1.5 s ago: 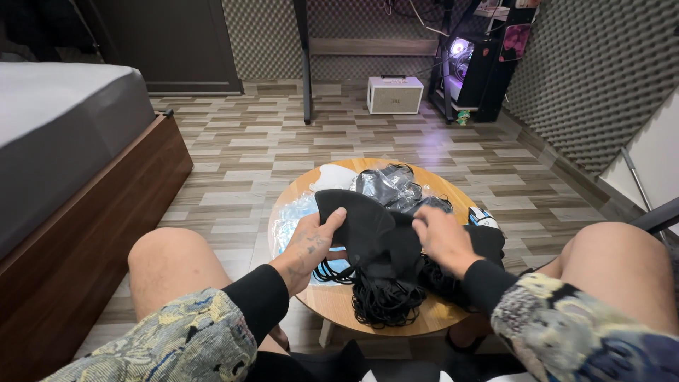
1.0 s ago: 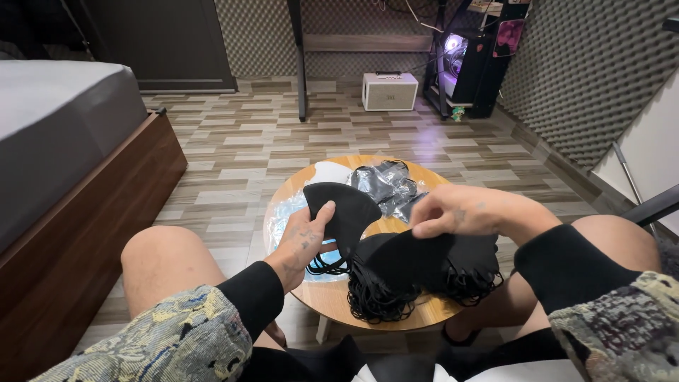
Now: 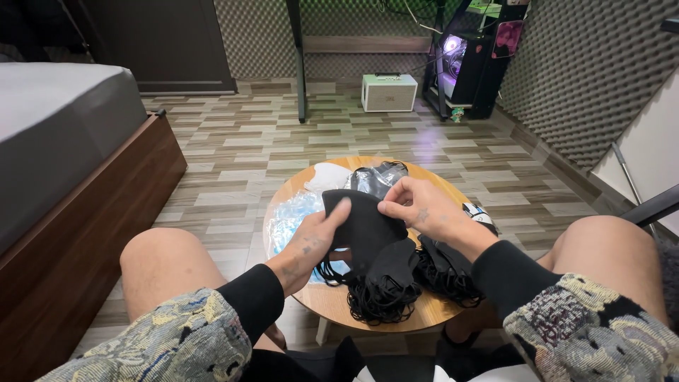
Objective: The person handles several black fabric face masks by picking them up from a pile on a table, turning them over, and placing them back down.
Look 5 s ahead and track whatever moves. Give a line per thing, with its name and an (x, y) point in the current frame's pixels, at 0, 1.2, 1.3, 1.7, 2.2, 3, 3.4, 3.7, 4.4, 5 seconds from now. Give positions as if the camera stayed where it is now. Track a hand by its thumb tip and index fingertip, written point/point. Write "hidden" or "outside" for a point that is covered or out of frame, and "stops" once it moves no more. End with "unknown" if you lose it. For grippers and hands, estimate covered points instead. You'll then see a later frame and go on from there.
stack of black face masks: (355, 221) (366, 231) (365, 231) (366, 228) (352, 227) (353, 225) (354, 227) (348, 225) (329, 209) (354, 225)
black fabric face mask: hidden hidden hidden hidden (387, 259) (387, 259) (400, 248) (407, 219) (378, 223) (370, 223)
left hand: (357, 191)/(368, 220) (339, 179)/(350, 184) (338, 180)/(349, 184) (372, 214)/(371, 231) (354, 210)/(356, 224) (353, 212)/(358, 225) (353, 215)/(356, 229) (349, 210)/(352, 225) (349, 202)/(353, 221) (362, 202)/(368, 238)
right hand: (379, 207)/(386, 203) (381, 208)/(370, 222) (381, 209)/(370, 223) (383, 199)/(376, 214) (393, 253)/(395, 250) (405, 254)/(413, 236) (415, 239)/(420, 235) (432, 210)/(428, 202) (407, 206)/(405, 211) (395, 214)/(398, 206)

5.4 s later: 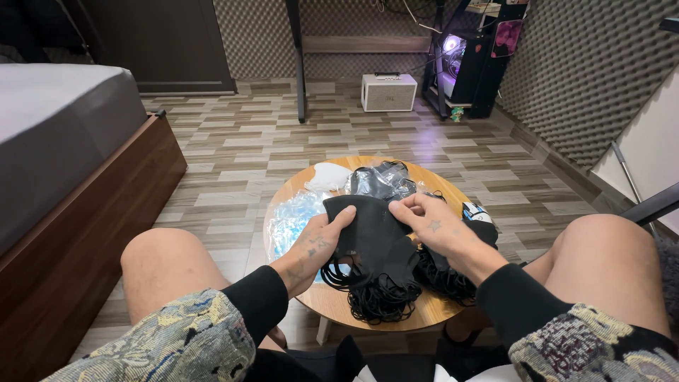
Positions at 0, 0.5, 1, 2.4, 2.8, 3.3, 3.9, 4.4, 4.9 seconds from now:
stack of black face masks: (365, 227) (372, 223) (369, 227) (352, 221) (353, 220) (343, 218) (351, 225) (364, 228) (370, 232)
black fabric face mask: hidden hidden hidden (388, 259) (393, 254) (397, 237) (368, 224) (369, 226) hidden
left hand: (361, 203)/(369, 233) (335, 175)/(343, 180) (343, 179)/(349, 183) (350, 207)/(354, 223) (352, 207)/(356, 222) (340, 203)/(342, 219) (349, 213)/(352, 231) (334, 175)/(369, 221) (356, 207)/(358, 224)
right hand: (391, 205)/(393, 212) (397, 202)/(381, 205) (389, 207)/(377, 227) (397, 266)/(407, 237) (406, 250)/(411, 244) (422, 231)/(422, 222) (401, 218)/(398, 213) (398, 222)/(397, 222) (393, 204)/(383, 212)

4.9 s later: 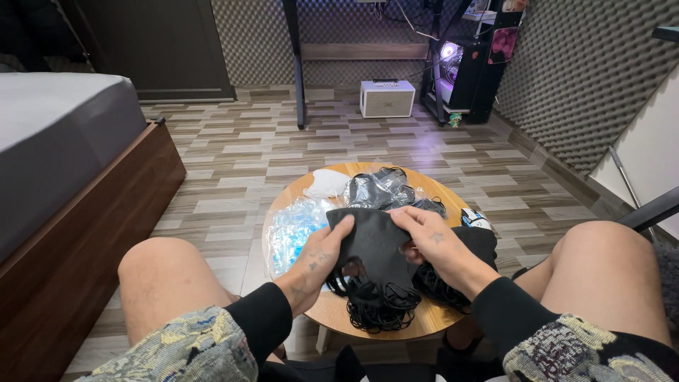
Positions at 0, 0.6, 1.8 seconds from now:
stack of black face masks: (369, 241) (368, 240) (352, 230)
left hand: (355, 216)/(358, 232) (337, 197)/(344, 202) (347, 224)/(356, 233)
right hand: (392, 212)/(382, 220) (395, 218)/(379, 224) (392, 267)/(399, 250)

